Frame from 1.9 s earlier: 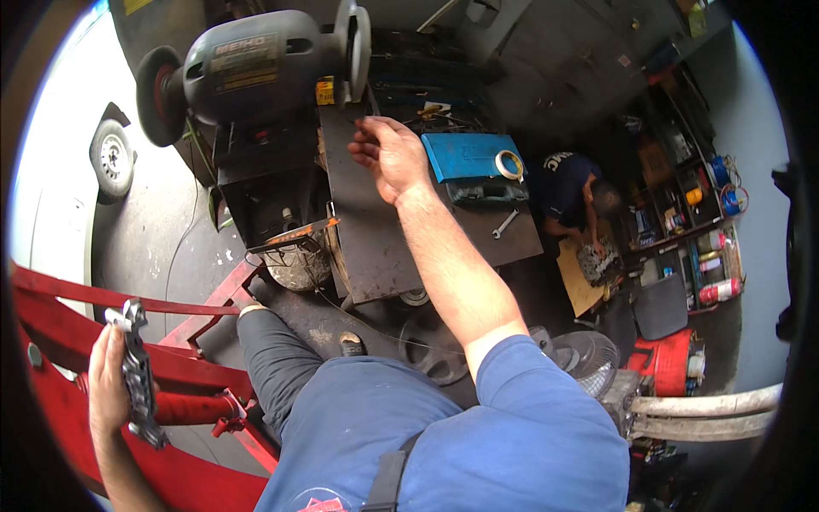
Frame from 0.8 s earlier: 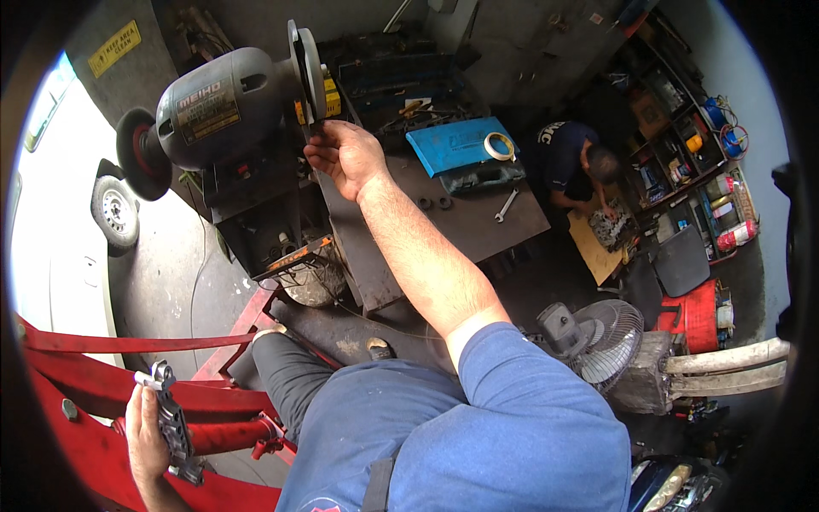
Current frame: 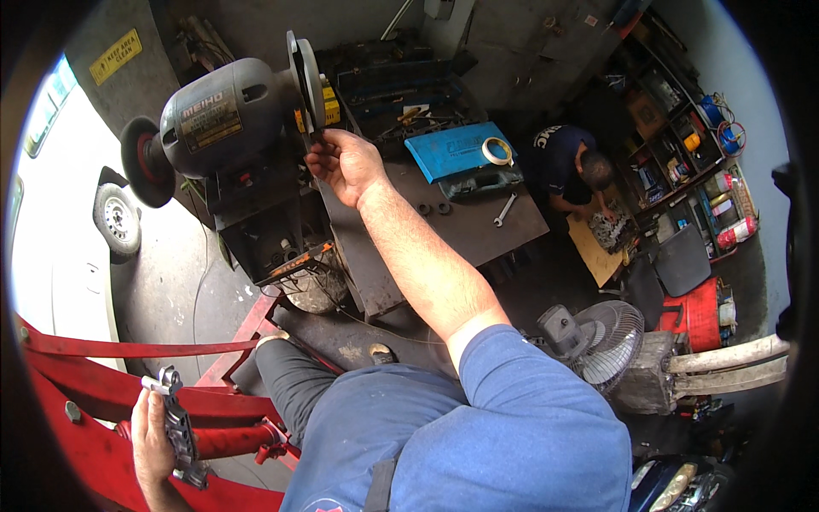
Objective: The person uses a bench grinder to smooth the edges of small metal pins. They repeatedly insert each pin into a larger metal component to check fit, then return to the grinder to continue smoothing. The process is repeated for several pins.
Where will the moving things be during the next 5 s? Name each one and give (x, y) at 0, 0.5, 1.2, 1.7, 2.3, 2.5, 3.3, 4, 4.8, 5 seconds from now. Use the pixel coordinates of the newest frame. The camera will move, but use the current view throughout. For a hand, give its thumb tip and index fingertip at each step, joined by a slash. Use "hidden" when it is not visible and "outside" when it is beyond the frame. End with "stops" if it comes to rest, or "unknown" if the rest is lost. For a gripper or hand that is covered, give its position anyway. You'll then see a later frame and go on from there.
small metal pin: (316, 136) (316, 136) (315, 138) (332, 197) (315, 145) (318, 142) (314, 138) (315, 138) (358, 188) (366, 232)
left hand: (149, 394)/(158, 387) (150, 397)/(159, 387) (154, 399)/(165, 394) (161, 403)/(162, 391) (160, 400)/(164, 393) (163, 403)/(162, 392) (158, 397)/(167, 393) (160, 399)/(167, 390) (166, 405)/(171, 395) (167, 404)/(164, 387)
right hand: (328, 130)/(322, 135) (329, 133)/(321, 137) (328, 132)/(320, 136) (350, 198)/(326, 183) (328, 142)/(321, 148) (327, 137)/(320, 144) (325, 133)/(318, 140) (326, 133)/(317, 140) (369, 190)/(351, 184) (383, 238)/(359, 224)

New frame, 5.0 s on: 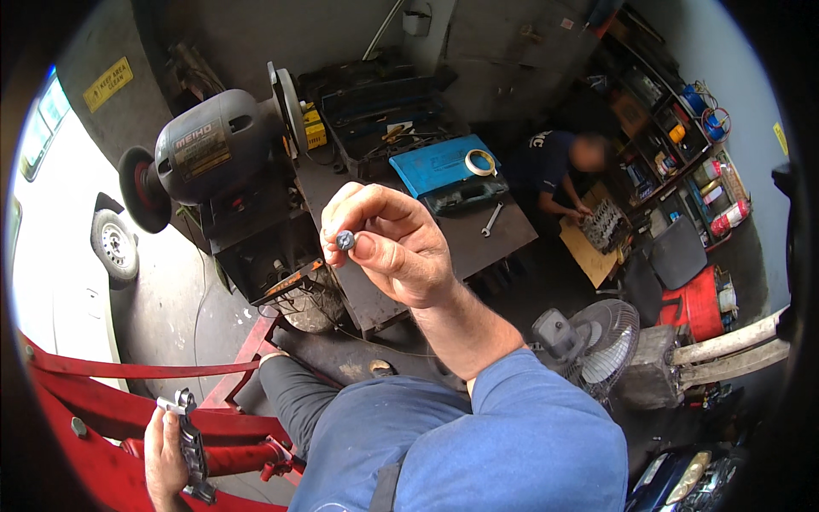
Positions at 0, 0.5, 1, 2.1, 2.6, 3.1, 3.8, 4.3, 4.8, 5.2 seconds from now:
small metal pin: (344, 241) (311, 172) (299, 163) (397, 241) (328, 280) (329, 210) (310, 166) stops
cast aluminium engine component: (191, 445) (192, 447) (193, 447) (416, 362) (448, 246) stops
left hand: (169, 417)/(166, 402) (169, 417)/(171, 408) (169, 421)/(170, 411) (413, 385)/(408, 356) (396, 385)/(415, 350) (319, 212)/(325, 210) (303, 174)/(307, 171) (301, 171)/(305, 171) stops
right hand: (359, 245)/(338, 234) (316, 175)/(311, 175) (308, 158)/(304, 161) (399, 247)/(390, 246) (338, 281)/(334, 272) (338, 217)/(334, 204) (321, 169)/(315, 164) (320, 169)/(316, 162) (320, 164)/(316, 161) (318, 161)/(316, 163)

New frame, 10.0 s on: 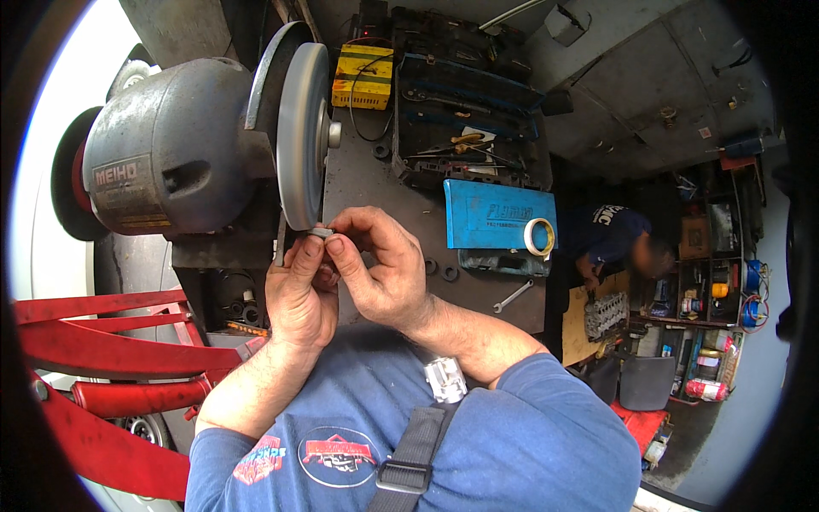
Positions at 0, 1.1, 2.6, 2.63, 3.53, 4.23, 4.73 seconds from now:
small metal pin: (322, 232) (320, 234) (320, 238) (320, 239) (322, 233) (355, 341) (350, 374)
left hand: (310, 241)/(315, 227) (309, 242)/(315, 228) (304, 243)/(313, 233) (304, 246)/(313, 235) (307, 240)/(316, 238) (357, 361)/(339, 330) (330, 379)/(326, 364)
right hand: (330, 244)/(336, 227) (326, 244)/(335, 229) (326, 249)/(333, 233) (327, 250)/(333, 235) (331, 242)/(336, 236) (373, 337)/(354, 338) (357, 383)/(365, 379)

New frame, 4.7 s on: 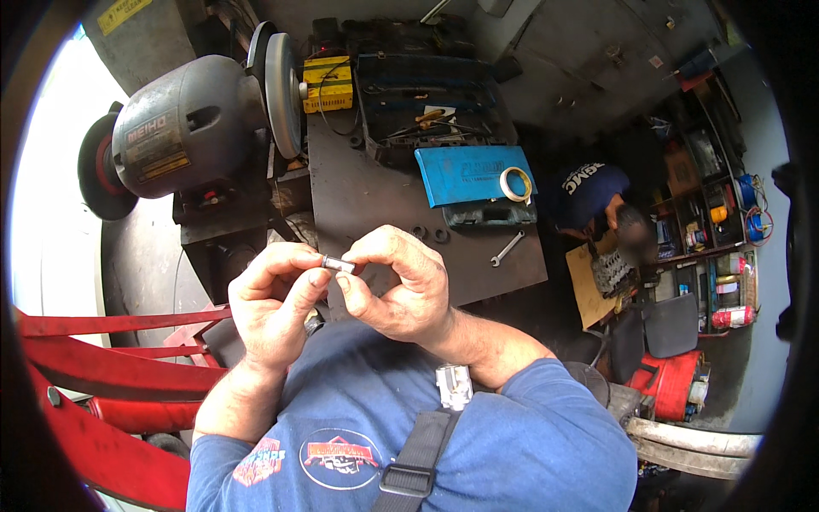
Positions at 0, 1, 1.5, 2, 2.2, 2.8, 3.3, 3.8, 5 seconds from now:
small metal pin: (338, 265) (343, 269) (348, 263) (339, 251) (328, 240) (305, 185) (298, 180) stops
left hand: (321, 276)/(316, 257) (330, 282)/(332, 262) (333, 265)/(338, 255) (334, 258)/(333, 246) (320, 237)/(316, 229) (288, 192)/(304, 184) (283, 187)/(297, 179) (284, 185)/(299, 178) (287, 181)/(305, 174)
right hand: (347, 278)/(351, 262) (355, 275)/(348, 266) (357, 268)/(353, 265) (344, 257)/(339, 258) (333, 249)/(328, 241) (309, 200)/(308, 186) (307, 191)/(301, 178) (307, 186)/(299, 177) (311, 177)/(301, 184)

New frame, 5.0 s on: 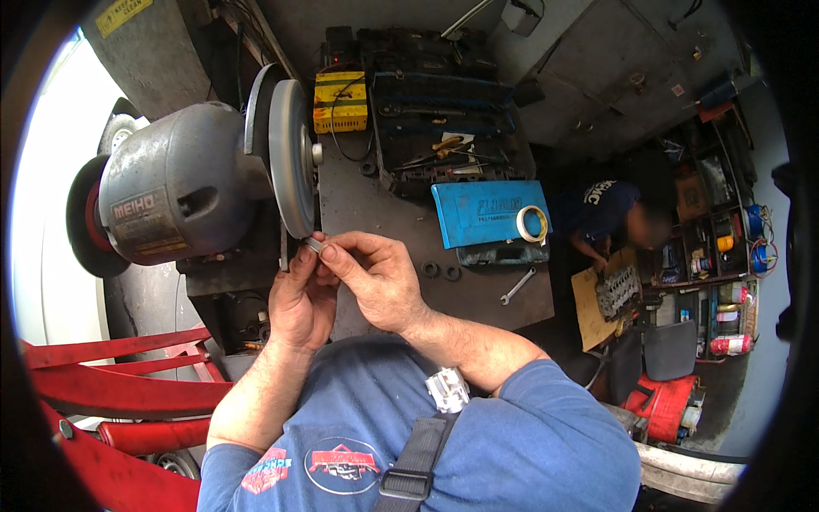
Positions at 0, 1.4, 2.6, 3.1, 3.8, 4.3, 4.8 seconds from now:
small metal pin: (315, 244) (315, 244) (318, 242) (318, 242) (319, 242) (323, 241) (359, 329)
left hand: (300, 249)/(318, 236) (303, 250)/(315, 241) (304, 247)/(317, 239) (305, 247)/(316, 239) (305, 247)/(314, 240) (310, 244)/(317, 240) (367, 345)/(353, 321)
right hand: (327, 252)/(315, 252) (325, 256)/(325, 247) (329, 247)/(322, 249) (327, 252)/(319, 253) (330, 246)/(320, 257) (334, 245)/(320, 256) (375, 330)/(358, 330)

